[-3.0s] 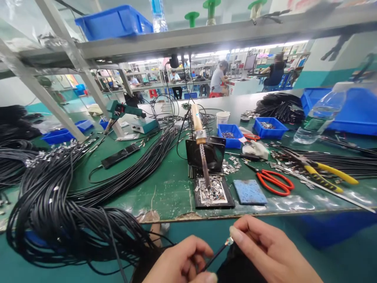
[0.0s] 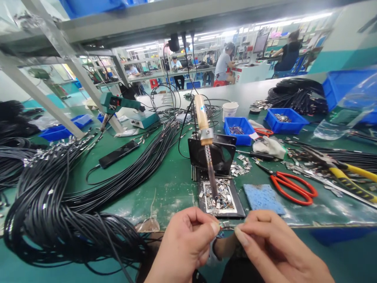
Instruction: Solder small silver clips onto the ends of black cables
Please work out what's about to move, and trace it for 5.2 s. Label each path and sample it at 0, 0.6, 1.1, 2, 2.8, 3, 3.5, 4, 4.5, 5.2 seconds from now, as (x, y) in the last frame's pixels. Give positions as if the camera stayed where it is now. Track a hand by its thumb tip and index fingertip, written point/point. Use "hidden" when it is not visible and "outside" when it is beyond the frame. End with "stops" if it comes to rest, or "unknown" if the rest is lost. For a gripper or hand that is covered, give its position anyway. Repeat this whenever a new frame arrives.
black cable with silver clip end: (224, 229) (218, 214) (217, 212) (217, 210) (217, 208) (217, 207) (217, 206) (217, 205) (217, 206) (216, 209)
left hand: (222, 216)/(212, 225) (220, 204)/(209, 215) (217, 203)/(209, 212) (214, 204)/(207, 210) (214, 204)/(209, 210) (214, 204)/(209, 210) (215, 202)/(209, 210) (216, 197)/(209, 208) (214, 199)/(208, 208) (213, 202)/(207, 211)

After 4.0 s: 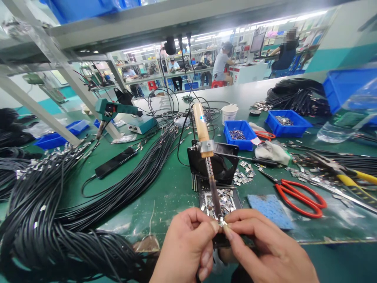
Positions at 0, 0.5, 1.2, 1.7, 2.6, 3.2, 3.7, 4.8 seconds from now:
black cable with silver clip end: (221, 223) (221, 224) (220, 227) (223, 232) (222, 233) (224, 242) (229, 246) (226, 246)
left hand: (220, 214)/(213, 226) (218, 216)/(212, 227) (217, 220)/(211, 229) (225, 224)/(215, 236) (227, 220)/(215, 237) (223, 226)/(221, 244) (229, 254)/(231, 251) (241, 232)/(227, 249)
right hand: (228, 231)/(227, 233) (230, 232)/(227, 233) (231, 235)/(229, 239) (229, 231)/(229, 238) (230, 236)/(230, 243) (231, 238)/(233, 248) (233, 242)/(235, 254) (233, 242)/(235, 252)

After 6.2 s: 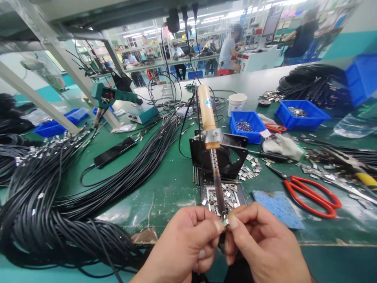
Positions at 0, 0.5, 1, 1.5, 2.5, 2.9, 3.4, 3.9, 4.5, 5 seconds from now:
black cable with silver clip end: (224, 223) (225, 222) (224, 221) (225, 221) (225, 223) (227, 235) (228, 239) (228, 237) stops
left hand: (226, 217)/(216, 231) (225, 217)/(215, 229) (227, 217)/(217, 229) (227, 216)/(217, 228) (227, 215)/(216, 230) (227, 224)/(224, 238) (246, 225)/(228, 241) (241, 223)/(228, 242) (236, 223)/(226, 243) (236, 219)/(225, 239)
right hand: (226, 214)/(232, 226) (226, 213)/(231, 224) (226, 213)/(231, 224) (226, 214)/(232, 224) (226, 217)/(231, 227) (234, 233)/(239, 244) stops

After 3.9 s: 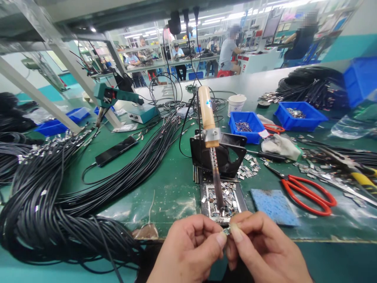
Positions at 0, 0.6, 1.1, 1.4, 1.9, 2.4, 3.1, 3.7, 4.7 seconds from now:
black cable with silver clip end: (226, 232) (226, 231) (226, 230) (226, 230) (225, 223) (225, 223) (224, 221) (223, 218) (223, 217)
left hand: (238, 218)/(226, 237) (234, 218)/(224, 238) (234, 215)/(223, 235) (232, 213)/(222, 236) (228, 212)/(222, 231) (229, 212)/(222, 231) (227, 213)/(220, 227) (225, 210)/(218, 225) (225, 209)/(218, 223)
right hand: (232, 229)/(236, 237) (233, 229)/(237, 238) (232, 228)/(237, 238) (232, 224)/(237, 236) (230, 221)/(232, 231) (230, 221)/(234, 231) (229, 219)/(232, 229) (228, 215)/(231, 226) (226, 211)/(230, 221)

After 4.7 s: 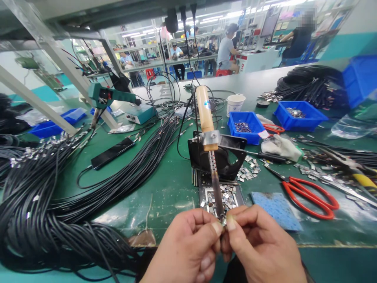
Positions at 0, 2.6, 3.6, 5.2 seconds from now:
black cable with silver clip end: (223, 223) (232, 253) (232, 258) hidden
left hand: (226, 215)/(218, 231) (248, 245)/(231, 267) (253, 251)/(231, 269) (149, 176)/(153, 171)
right hand: (227, 217)/(230, 228) (236, 246)/(244, 258) (238, 251)/(242, 260) unknown

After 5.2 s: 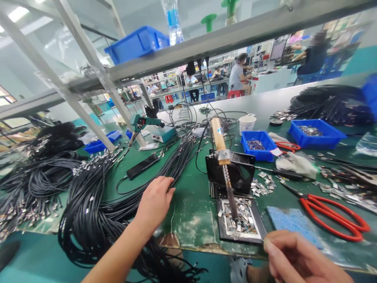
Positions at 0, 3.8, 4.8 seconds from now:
black cable with silver clip end: hidden outside (262, 278)
left hand: (176, 184)/(177, 180) outside (271, 270)/(263, 280)

